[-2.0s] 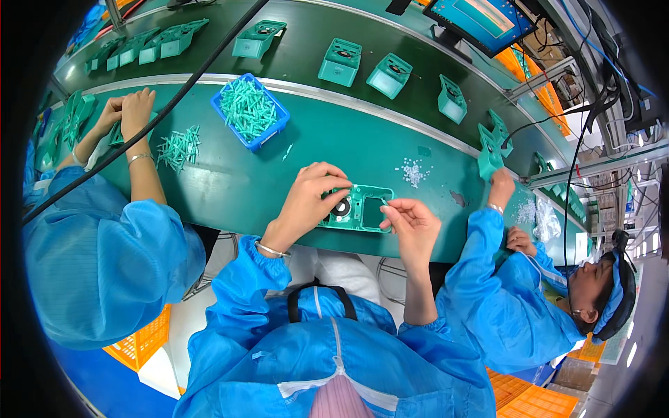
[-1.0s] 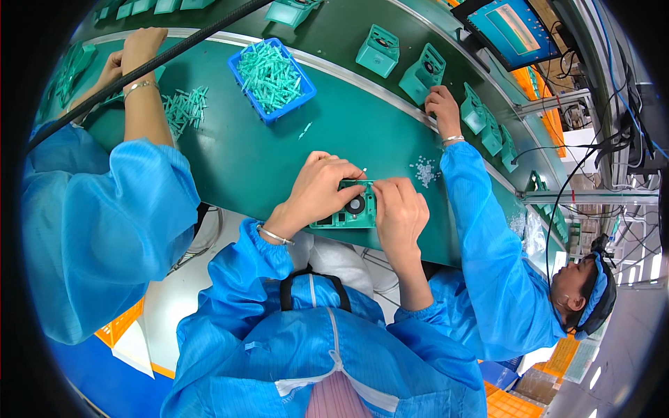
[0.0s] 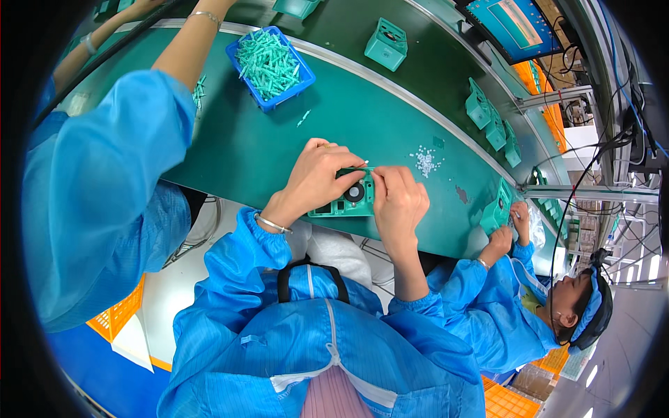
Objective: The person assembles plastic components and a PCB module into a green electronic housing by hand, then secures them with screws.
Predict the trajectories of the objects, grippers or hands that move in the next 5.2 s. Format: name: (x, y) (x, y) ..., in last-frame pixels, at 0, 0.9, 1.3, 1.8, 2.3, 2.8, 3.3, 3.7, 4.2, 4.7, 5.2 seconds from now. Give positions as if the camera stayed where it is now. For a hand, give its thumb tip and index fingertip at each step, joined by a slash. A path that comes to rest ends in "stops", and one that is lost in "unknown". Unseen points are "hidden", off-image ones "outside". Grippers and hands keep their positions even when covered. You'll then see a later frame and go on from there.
right hand: (374, 175)/(379, 173) (377, 168)/(386, 161) (383, 169)/(389, 162) (382, 170)/(385, 161) (387, 170)/(390, 161) (389, 169)/(389, 158) (393, 166)/(388, 157) (394, 165)/(389, 157) (395, 169)/(393, 160) (395, 170)/(393, 159) (394, 164)/(391, 158)

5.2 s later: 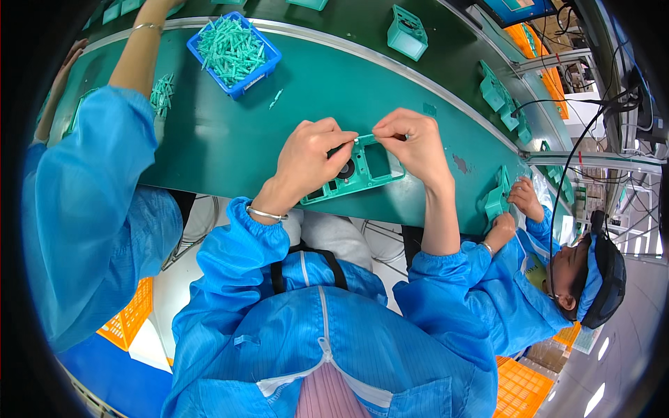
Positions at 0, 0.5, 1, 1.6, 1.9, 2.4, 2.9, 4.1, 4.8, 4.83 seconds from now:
right hand: (380, 136)/(375, 130) (373, 143)/(369, 127) (363, 143)/(357, 136) (371, 144)/(359, 134) (367, 145)/(358, 135) (366, 148)/(363, 143) (365, 150)/(362, 145) (362, 143)/(363, 138) stops

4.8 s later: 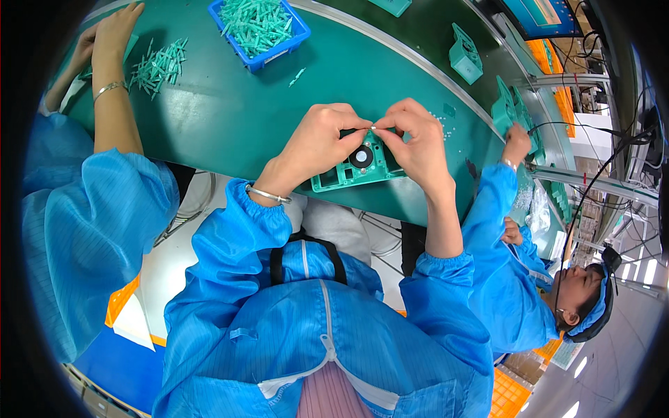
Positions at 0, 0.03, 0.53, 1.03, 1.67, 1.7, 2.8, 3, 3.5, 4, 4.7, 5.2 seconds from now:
green plastic housing with speaker: (360, 160) (360, 160) (360, 162) (365, 161) (360, 162) (360, 162) (361, 156) (362, 156) (362, 158) (360, 158) (349, 151) (368, 135)
left hand: (360, 134)/(370, 124) (361, 134)/(370, 124) (362, 136)/(373, 126) (361, 136)/(371, 126) (360, 139)/(370, 125) (361, 139)/(370, 126) (359, 132)/(365, 125) (358, 132)/(364, 123) (343, 130)/(366, 111) (301, 141)/(317, 118) (312, 160)/(321, 122) (338, 157)/(352, 110)
right hand: (379, 133)/(379, 127) (379, 134)/(379, 127) (381, 137)/(381, 131) (402, 139)/(404, 122) (396, 135)/(394, 123) (395, 136)/(393, 125) (410, 174)/(421, 151) (395, 193)/(405, 169) (393, 183)/(401, 173) (392, 182)/(400, 173) (431, 149)/(439, 137) (443, 133)/(445, 130)

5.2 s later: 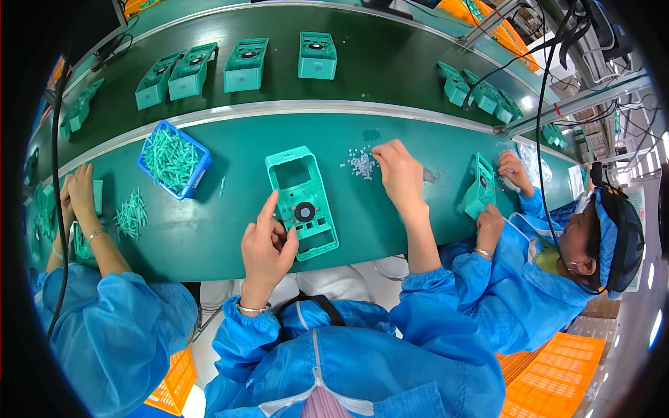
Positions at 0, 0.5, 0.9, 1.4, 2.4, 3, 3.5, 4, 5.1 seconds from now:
left hand: (289, 231)/(275, 192) (292, 231)/(274, 191) (296, 228)/(271, 188) (297, 222)/(285, 199) (298, 220)/(292, 206) (293, 218)/(287, 204) (294, 221)/(287, 205) (301, 229)/(286, 197) (313, 249)/(300, 240)
right hand: (380, 157)/(380, 154) (381, 159)/(376, 157) (371, 161)/(370, 159) (301, 208)/(297, 203) (343, 184)/(336, 175) (362, 173)/(361, 171) (360, 171)/(360, 170) (342, 219)/(342, 215) (350, 218)/(351, 214)

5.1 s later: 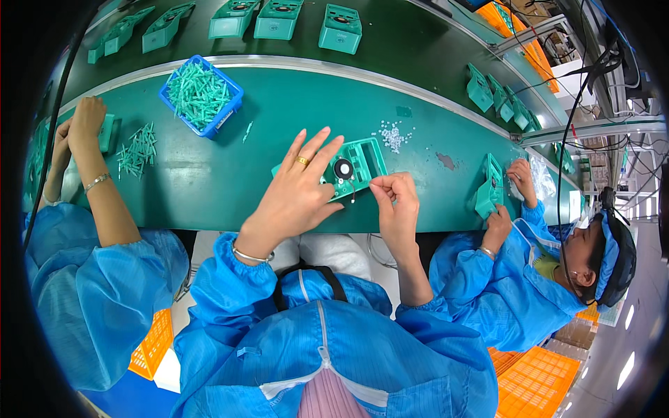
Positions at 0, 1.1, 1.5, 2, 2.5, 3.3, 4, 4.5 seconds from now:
green plastic housing with speaker: (334, 170) (336, 162) (333, 163) (337, 162) (322, 146) (431, 69) (447, 66) (451, 58)
left hand: (331, 213)/(320, 201) (334, 205)/(316, 145) (334, 207)/(318, 146) (331, 203)/(316, 145) (314, 195)/(291, 132) (314, 185)/(299, 139) (297, 195)/(297, 186) (293, 195)/(296, 187)
right hand: (372, 188)/(374, 184) (347, 134)/(349, 131) (347, 138)/(348, 134) (377, 133)/(366, 119) (381, 177)/(386, 147) (423, 125)/(434, 112) (459, 94)/(455, 80) (364, 139)/(365, 121)

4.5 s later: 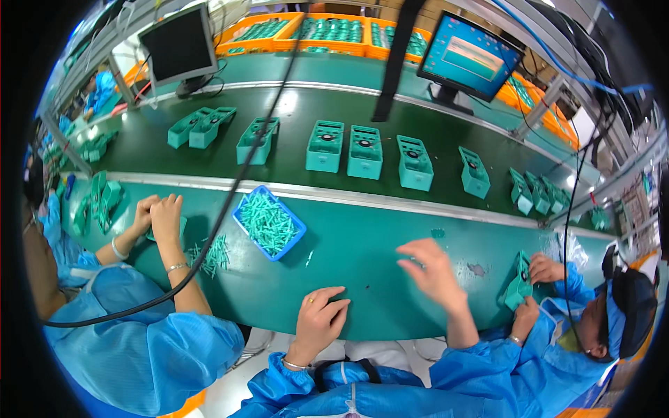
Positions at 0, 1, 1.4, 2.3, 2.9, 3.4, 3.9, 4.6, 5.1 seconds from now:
green plastic housing with speaker: (174, 229) (174, 229) (174, 229) (174, 229) (307, 209) (424, 248) (373, 317) (349, 291) (356, 288)
left hand: (345, 308)/(347, 302) (395, 242)/(383, 250) (399, 242)/(391, 249) (409, 250)/(403, 245) (281, 274)/(276, 269) (390, 242)/(377, 246) (367, 287)/(379, 267) (358, 253)/(360, 247) (375, 283)/(373, 276)
right hand: (404, 263)/(404, 249) (384, 282)/(384, 276) (391, 260)/(389, 254) (293, 170)/(291, 154) (314, 257)/(301, 235) (422, 285)/(430, 274) (396, 338)/(402, 330) (393, 323)/(389, 304) (382, 334)/(376, 318)

